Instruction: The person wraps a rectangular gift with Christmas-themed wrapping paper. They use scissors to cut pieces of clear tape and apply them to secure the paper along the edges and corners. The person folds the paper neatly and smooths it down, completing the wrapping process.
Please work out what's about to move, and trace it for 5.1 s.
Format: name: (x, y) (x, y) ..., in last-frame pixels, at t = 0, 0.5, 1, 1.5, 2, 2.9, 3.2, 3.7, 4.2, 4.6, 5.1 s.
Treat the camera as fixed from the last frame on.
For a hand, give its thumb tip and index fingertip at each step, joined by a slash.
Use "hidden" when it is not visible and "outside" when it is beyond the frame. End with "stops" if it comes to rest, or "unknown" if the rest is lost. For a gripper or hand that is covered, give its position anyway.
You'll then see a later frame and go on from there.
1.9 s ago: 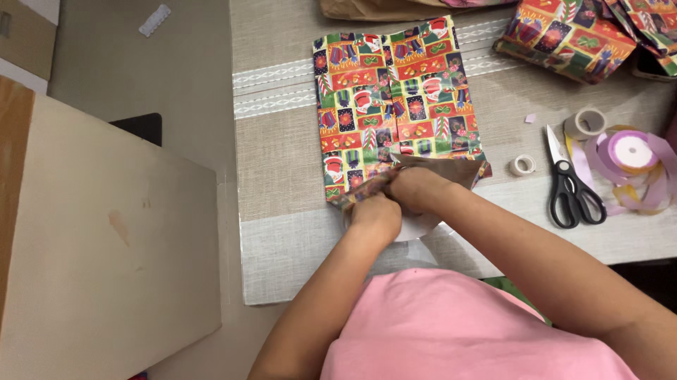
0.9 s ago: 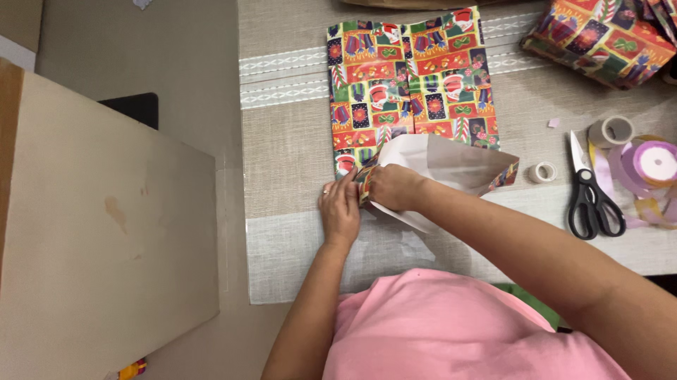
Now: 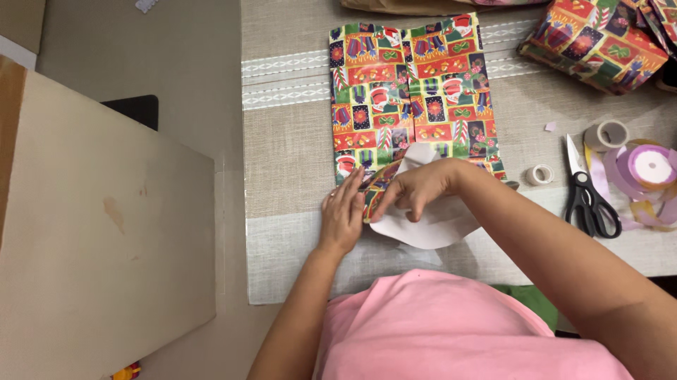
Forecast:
folded Christmas wrapping paper: (415, 125) (410, 120) (406, 125) (410, 120) (408, 124) (401, 127) (405, 121) (404, 119) (400, 116) (399, 119) (412, 124)
left hand: (359, 195)/(359, 169) (345, 186)/(359, 174) (393, 217)/(365, 178) (377, 232)/(353, 174) (393, 236)/(361, 172) (410, 245)/(370, 177) (364, 213)/(333, 180) (356, 206)/(348, 190) (354, 210)/(351, 192) (360, 218)/(370, 202) (378, 219)/(382, 203)
right hand: (416, 224)/(372, 219) (413, 227)/(369, 209) (404, 218)/(393, 200) (425, 242)/(392, 235) (416, 215)/(383, 185) (396, 217)/(398, 200) (403, 217)/(398, 199) (392, 200)/(401, 187) (382, 176)/(394, 171) (385, 182)/(392, 154) (421, 234)/(419, 223)

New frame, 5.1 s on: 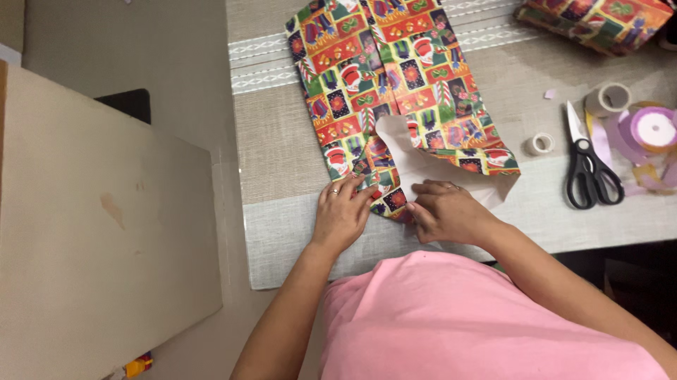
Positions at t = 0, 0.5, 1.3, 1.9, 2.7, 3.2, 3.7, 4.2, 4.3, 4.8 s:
folded Christmas wrapping paper: (400, 103) (394, 105) (397, 105) (394, 108) (411, 119) stops
left hand: (370, 204)/(374, 188) (382, 217)/(369, 176) (366, 191)/(371, 172) (367, 200)/(364, 171) (401, 225)/(376, 170) (387, 207)/(380, 173) (387, 215)/(377, 178) (390, 238)/(347, 180) (388, 235)/(353, 183) (386, 270)/(395, 252)
right hand: (415, 216)/(413, 205) (402, 213)/(416, 211) (396, 205)/(383, 177) (401, 218)/(394, 203) (420, 220)/(391, 177) (397, 199)/(376, 168) (384, 169)/(372, 139) (396, 198)/(374, 137) (395, 199)/(372, 137) (390, 188)/(371, 137)

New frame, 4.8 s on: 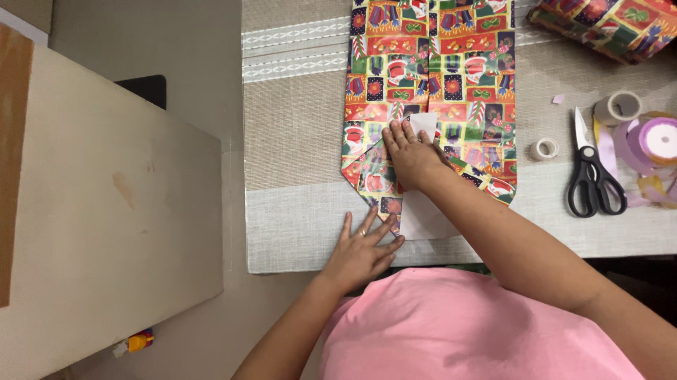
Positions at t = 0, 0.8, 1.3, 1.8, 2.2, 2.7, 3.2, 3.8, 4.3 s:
left hand: (391, 260)/(402, 243) (398, 237)/(386, 175) (398, 242)/(383, 168) (397, 244)/(383, 169) (406, 213)/(386, 174) (423, 199)/(437, 182) (468, 193)/(486, 181) (465, 198)/(484, 178) (477, 190)/(494, 186)
right hand: (402, 181)/(388, 129) (400, 178)/(387, 129) (401, 187)/(388, 130) (394, 158)/(387, 115) (534, 165)/(533, 98) (530, 207)/(508, 157) (538, 194)/(509, 155) (521, 193)/(516, 163) (521, 189)/(514, 165)

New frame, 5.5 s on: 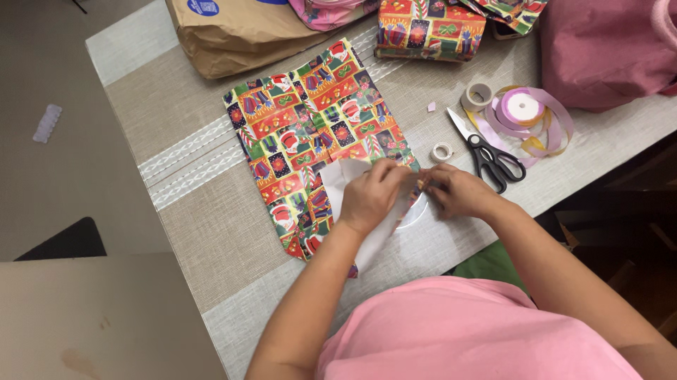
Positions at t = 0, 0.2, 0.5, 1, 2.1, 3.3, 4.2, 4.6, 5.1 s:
folded Christmas wrapping paper: (323, 156) (323, 157) (321, 158) (325, 160) (325, 154) (328, 167) stops
left hand: (397, 182)/(401, 176) (397, 200)/(401, 192) (392, 200)/(396, 183) (382, 177)/(380, 176) (365, 186)/(360, 198) (369, 199)/(373, 188) (350, 197)/(352, 195) (407, 256)/(395, 260) (408, 227)/(400, 233)
right hand: (430, 194)/(422, 182) (432, 195)/(419, 176) (442, 199)/(421, 171) (430, 202)/(423, 167) (424, 199)/(414, 161) (396, 195)/(386, 154) (402, 218)/(377, 187) (405, 220)/(380, 182) (403, 205)/(386, 163)

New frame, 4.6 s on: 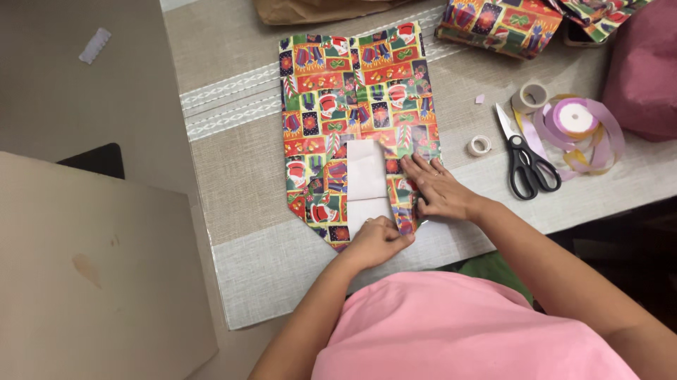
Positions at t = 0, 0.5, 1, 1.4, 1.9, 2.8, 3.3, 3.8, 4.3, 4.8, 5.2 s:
left hand: (414, 240)/(401, 242) (421, 212)/(412, 218) (421, 207)/(423, 195) (417, 228)/(410, 211) (402, 228)/(385, 207) (384, 171)/(388, 162) (358, 202)/(352, 174) (362, 200)/(351, 172) (361, 200)/(351, 171) (363, 197)/(352, 172) (384, 168)/(389, 150)
right hand: (420, 206)/(404, 163) (423, 189)/(414, 144) (450, 149)/(424, 137) (413, 188)/(409, 158) (412, 178)/(408, 152) (405, 208)/(394, 171) (399, 198)/(393, 164) (394, 189)/(388, 155) stops

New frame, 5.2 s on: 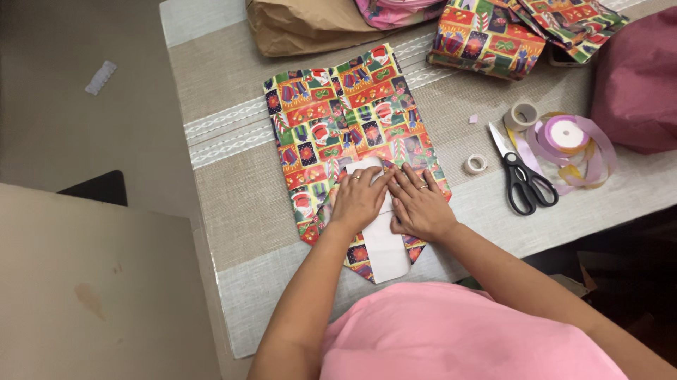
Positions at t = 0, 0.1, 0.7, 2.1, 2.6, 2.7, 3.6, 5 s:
folded Christmas wrapping paper: (357, 160) (357, 160) (353, 158) (350, 160) (352, 161) (351, 160) (344, 155) (342, 149)
left hand: (385, 190)/(389, 172) (388, 188)/(391, 170) (395, 178)/(390, 161) (395, 185)/(384, 162) (394, 185)/(383, 161) (396, 186)/(382, 160) (394, 187)/(400, 166) (416, 216)/(398, 159)
right hand: (396, 208)/(390, 178) (396, 208)/(391, 180) (396, 207)/(391, 176) (408, 224)/(405, 190) (410, 237)/(402, 204) (410, 237)/(403, 203) (416, 263)/(400, 234) (427, 199)/(423, 182)

